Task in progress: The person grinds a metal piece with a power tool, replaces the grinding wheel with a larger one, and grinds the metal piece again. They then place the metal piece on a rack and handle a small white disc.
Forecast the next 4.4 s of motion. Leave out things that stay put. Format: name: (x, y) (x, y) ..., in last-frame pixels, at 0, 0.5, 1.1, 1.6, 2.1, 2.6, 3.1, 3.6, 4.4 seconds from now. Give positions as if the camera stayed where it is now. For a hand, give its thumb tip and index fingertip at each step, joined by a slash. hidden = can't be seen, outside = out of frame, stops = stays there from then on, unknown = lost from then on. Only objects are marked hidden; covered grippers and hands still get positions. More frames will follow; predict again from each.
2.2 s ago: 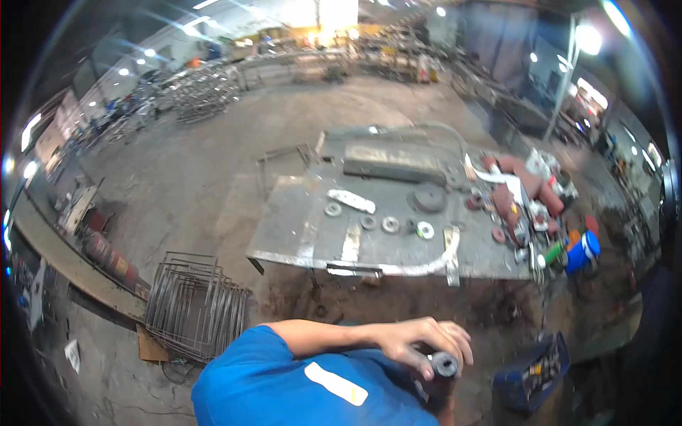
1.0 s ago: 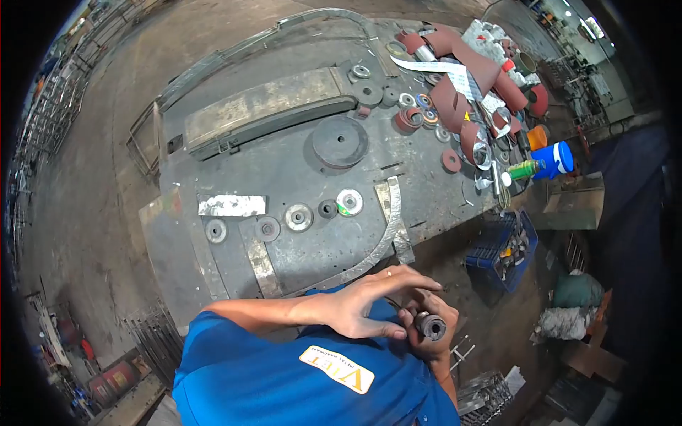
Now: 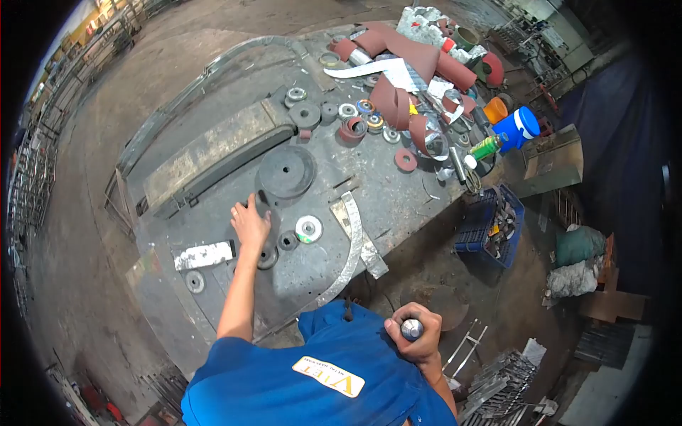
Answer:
teal and silver straight grinder: (411, 329) (417, 336) (452, 329) (475, 323) (433, 336) (326, 304) (281, 271) (353, 261) (435, 217)
large grey grinding wheel: (286, 171) (296, 170) (487, 335) (453, 306) (356, 288) (222, 291) (194, 251) (254, 308) (384, 301)
small dark spindle nut: (261, 198) (259, 208) (257, 219) stops
left hand: (268, 213)/(252, 197) (308, 200)/(300, 170) (488, 396)/(519, 380) (458, 339)/(451, 322) (420, 331)/(416, 326) (270, 295)/(275, 299) (226, 259)/(231, 261) (289, 301)/(287, 290) (406, 261)/(400, 257)
right hand: (391, 320)/(399, 322) (401, 332)/(408, 331) (502, 370)/(507, 321) (526, 372)/(528, 332) (456, 330)/(453, 311) (387, 313)/(385, 299) (343, 290)/(341, 282) (421, 237)/(411, 228) (465, 185)/(451, 183)

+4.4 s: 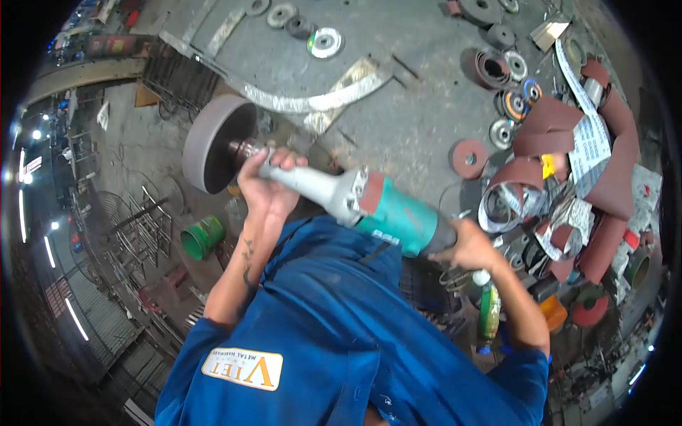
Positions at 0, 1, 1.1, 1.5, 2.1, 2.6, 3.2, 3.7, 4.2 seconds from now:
teal and silver straight grinder: (360, 200) (305, 236) (313, 231) (428, 202) (487, 173) (479, 175) (487, 166) (481, 174) (488, 164)
large grey grinding wheel: (221, 144) (200, 192) (197, 172) (298, 93) (397, 59) (390, 66) (401, 53) (391, 62) (405, 50)
left hand: (261, 152)/(271, 145) (224, 183)/(233, 179) (227, 173)/(239, 165) (345, 117)/(353, 113) (434, 90)/(429, 91) (429, 95)/(424, 97) (437, 86)/(433, 90) (428, 94)/(426, 96) (441, 83)/(437, 86)
right hand: (433, 260)/(439, 235) (370, 301)/(380, 285) (381, 300)/(392, 283) (465, 288)/(472, 262) (511, 230)/(509, 243) (507, 232)/(505, 246) (513, 225)/(508, 238) (509, 233)/(505, 243) (513, 223)/(509, 237)

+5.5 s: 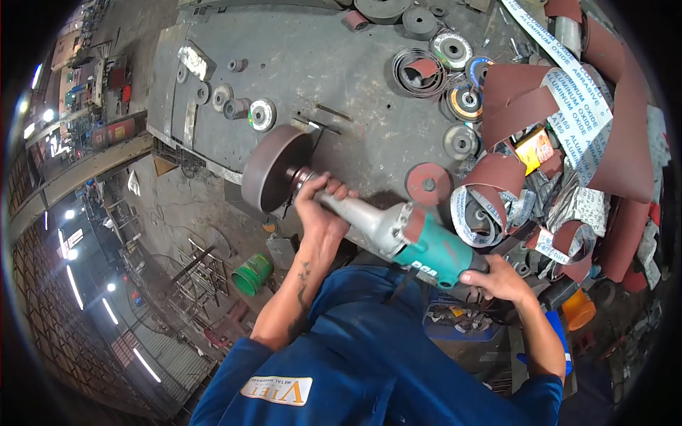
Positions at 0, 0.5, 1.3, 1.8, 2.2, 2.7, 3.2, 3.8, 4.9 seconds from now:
teal and silver straight grinder: (406, 232) (413, 212) (396, 238) (411, 218) (415, 216) (320, 249) (200, 164) (187, 200) (198, 247)
large grey grinding wheel: (277, 168) (284, 136) (270, 179) (284, 146) (286, 141) (198, 208) (157, 97) (158, 116) (188, 186)
left hand: (323, 175)/(326, 175) (335, 146)/(336, 147) (315, 186)/(319, 184) (331, 155)/(333, 156) (334, 153)/(334, 154) (233, 216)/(241, 205) (170, 111)/(176, 108) (166, 141)/(174, 138) (198, 212)/(199, 208)
right hand: (463, 275)/(471, 279) (467, 263)/(477, 271) (456, 279)/(465, 283) (464, 266)/(474, 273) (466, 265)/(475, 272) (386, 294)/(415, 275) (221, 217)/(249, 216) (196, 244)/(214, 246) (197, 274)/(201, 274)

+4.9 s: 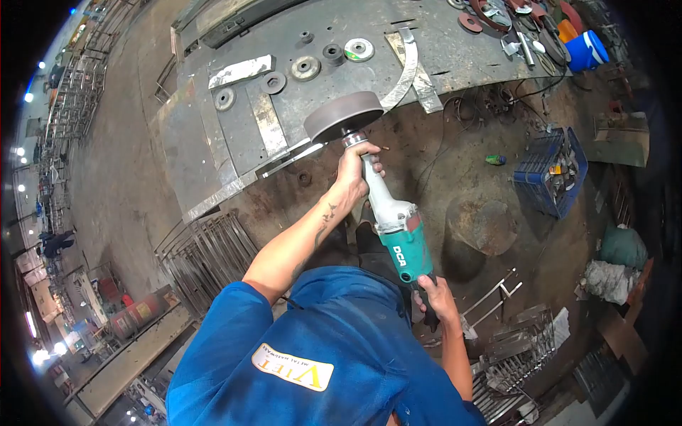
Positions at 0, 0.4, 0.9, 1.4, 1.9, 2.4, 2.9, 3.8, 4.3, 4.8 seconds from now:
teal and silver straight grinder: (396, 222) (390, 226) (392, 221) (381, 227) (395, 220) (393, 219) (386, 227) (339, 245) (321, 249) (318, 249)
large grey grinding wheel: (343, 116) (333, 123) (335, 119) (317, 127) (337, 118) (336, 120) (326, 129) (282, 148) (265, 154) (265, 153)
left hand: (373, 149)/(368, 151) (364, 153)/(359, 155) (366, 150)/(360, 151) (349, 156)/(346, 159) (366, 149)/(362, 151) (365, 150)/(360, 153) (356, 157)/(353, 159) (311, 175)/(307, 177) (294, 180)/(292, 180) (294, 180)/(293, 180)
right hand: (420, 276)/(416, 289) (413, 278)/(412, 291) (416, 273)/(414, 288) (408, 278)/(409, 289) (417, 271)/(416, 285) (416, 271)/(416, 285) (411, 276)/(411, 287) (367, 292)/(370, 304) (350, 297)/(353, 308) (346, 299)/(349, 308)

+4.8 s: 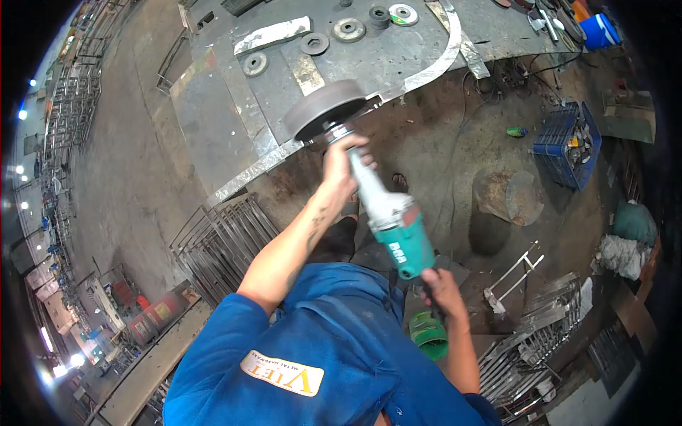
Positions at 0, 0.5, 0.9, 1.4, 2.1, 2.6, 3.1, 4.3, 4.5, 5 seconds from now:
teal and silver straight grinder: (393, 216) (358, 237) (355, 240) (347, 245) (396, 218) (412, 207) (386, 220) (340, 248) (359, 238) (461, 186)
large grey grinding wheel: (325, 110) (294, 134) (290, 138) (279, 145) (325, 114) (343, 99) (317, 112) (272, 151) (289, 137) (401, 75)
left hand: (362, 139)/(358, 140) (326, 165)/(322, 167) (323, 168)/(320, 169) (315, 172)/(310, 173) (361, 142)/(356, 144) (379, 129)/(372, 130) (353, 144)/(348, 144) (306, 176)/(302, 177) (325, 164)/(321, 165) (434, 109)/(427, 108)
right hand: (425, 270)/(422, 281) (386, 287)/(386, 298) (383, 289)/(383, 300) (379, 290)/(379, 301) (426, 270)/(423, 283) (443, 260)/(438, 274) (415, 273)/(412, 285) (372, 294)/(375, 304) (390, 287)/(390, 299) (488, 241)/(478, 256)

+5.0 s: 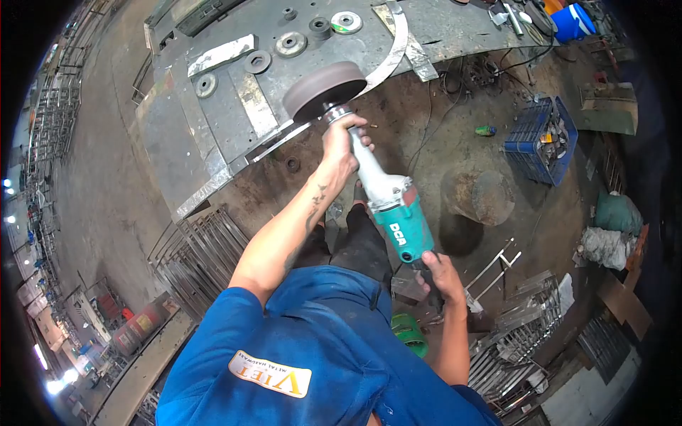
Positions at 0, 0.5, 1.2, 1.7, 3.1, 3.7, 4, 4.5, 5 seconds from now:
teal and silver straight grinder: (392, 198) (398, 196) (395, 200) (314, 168) (221, 299) (206, 298) (204, 300) stops
large grey grinding wheel: (325, 91) (327, 92) (321, 99) (203, 115) (145, 268) (152, 232) (151, 231) (152, 231) (153, 226)
left hand: (362, 120)/(355, 120) (366, 122)/(359, 124) (356, 128)/(351, 130) (239, 120)/(241, 122) (172, 265)/(175, 265) (177, 245)/(179, 244) stops
right hand: (425, 252)/(419, 267) (433, 246)/(427, 262) (429, 249)/(427, 265) (369, 214)/(383, 210) (262, 328)/(282, 327) (232, 336)/(240, 339) (227, 338)/(235, 341) stops

